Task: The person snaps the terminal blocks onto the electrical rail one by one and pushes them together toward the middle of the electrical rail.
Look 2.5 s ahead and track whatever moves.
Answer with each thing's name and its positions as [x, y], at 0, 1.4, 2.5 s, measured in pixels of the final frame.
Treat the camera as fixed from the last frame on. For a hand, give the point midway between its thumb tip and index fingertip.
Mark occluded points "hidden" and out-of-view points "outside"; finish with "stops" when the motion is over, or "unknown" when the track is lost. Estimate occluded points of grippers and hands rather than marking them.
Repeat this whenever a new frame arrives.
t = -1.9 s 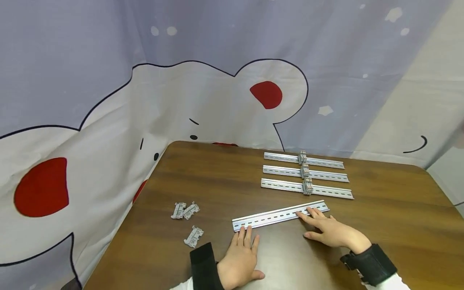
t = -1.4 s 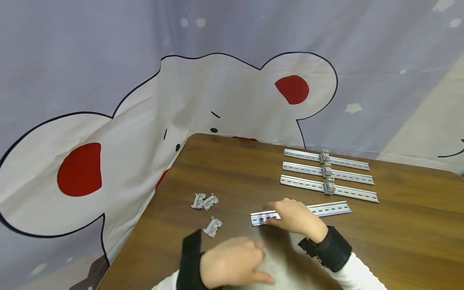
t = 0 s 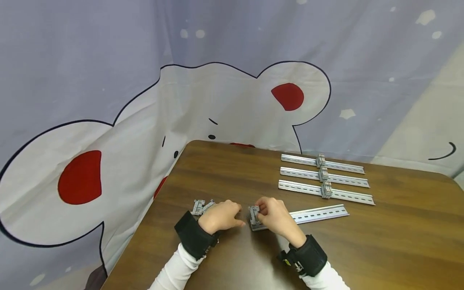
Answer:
left hand: [239, 219] [249, 222] unknown
right hand: [254, 210] [257, 221] unknown

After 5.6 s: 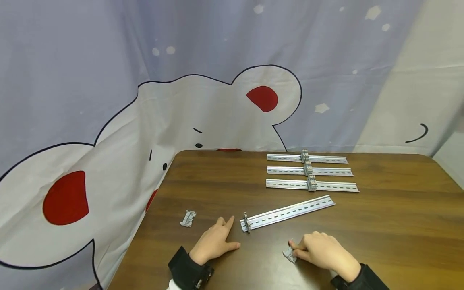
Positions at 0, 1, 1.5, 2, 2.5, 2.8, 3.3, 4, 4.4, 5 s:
gray terminal block: [291, 254] [281, 231] [261, 213] [261, 214] [259, 214] [259, 214] [259, 216] stops
gray terminal block: [188, 218] [188, 218] [188, 218] [188, 218] [188, 218] [188, 218] [188, 218] [188, 218] [193, 223] [201, 231]
left hand: [234, 228] [242, 226] [243, 226] [242, 225] [242, 227] [242, 227] [242, 229] [231, 217] [193, 213] [202, 227]
right hand: [290, 254] [276, 227] [264, 217] [263, 219] [263, 220] [262, 222] [260, 221] [262, 221] [259, 221] [264, 237]

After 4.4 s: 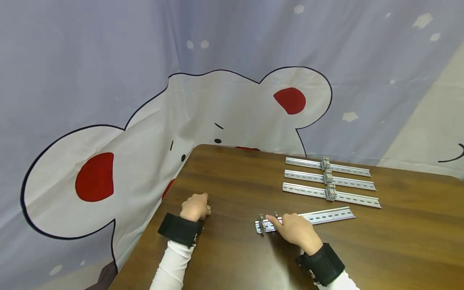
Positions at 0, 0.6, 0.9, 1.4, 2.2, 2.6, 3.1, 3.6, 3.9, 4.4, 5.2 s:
gray terminal block: [207, 217] [214, 226] [226, 240] [239, 253] [304, 253] [328, 217] [323, 212] [322, 210] [322, 211] [322, 212] [316, 213]
left hand: [208, 207] [215, 222] [228, 230] [239, 244] [256, 227] stops
right hand: [273, 223] [278, 240] [252, 249] [241, 254] [302, 251] [327, 216] [321, 211] [319, 211] [319, 212] [322, 216] [316, 219]

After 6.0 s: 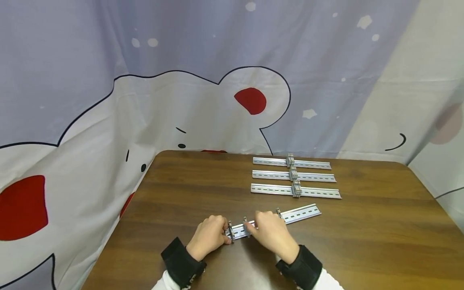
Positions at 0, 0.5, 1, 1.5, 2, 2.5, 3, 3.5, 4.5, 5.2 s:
gray terminal block: [231, 231] [231, 231] [231, 231] [231, 231] [231, 231] [229, 229] [230, 229] [233, 229] [250, 224] [266, 218]
gray terminal block: [246, 226] [249, 225] [268, 219] [275, 215] [274, 215] [276, 218] [276, 218] [276, 218] [276, 218] hidden
right hand: [251, 222] [250, 228] [269, 222] [275, 220] [268, 219] [232, 232] [233, 234] [235, 234] [250, 229] [267, 223]

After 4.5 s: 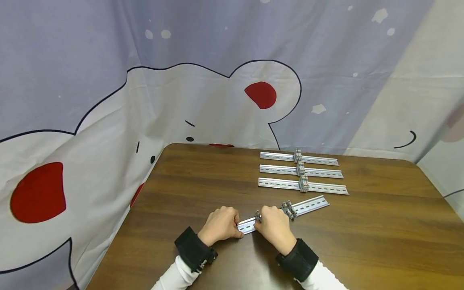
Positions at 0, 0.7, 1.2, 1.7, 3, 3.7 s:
slotted metal rail: [283, 214] [283, 214] [284, 215] [285, 215] [304, 212] [307, 204]
gray terminal block: [258, 217] [274, 212] [279, 209] [281, 209] [303, 206] [307, 197]
left hand: [238, 229] [238, 229] [238, 229] [238, 229] [179, 198] [176, 205]
right hand: [259, 221] [275, 216] [280, 209] [283, 208] [300, 210] [306, 202]

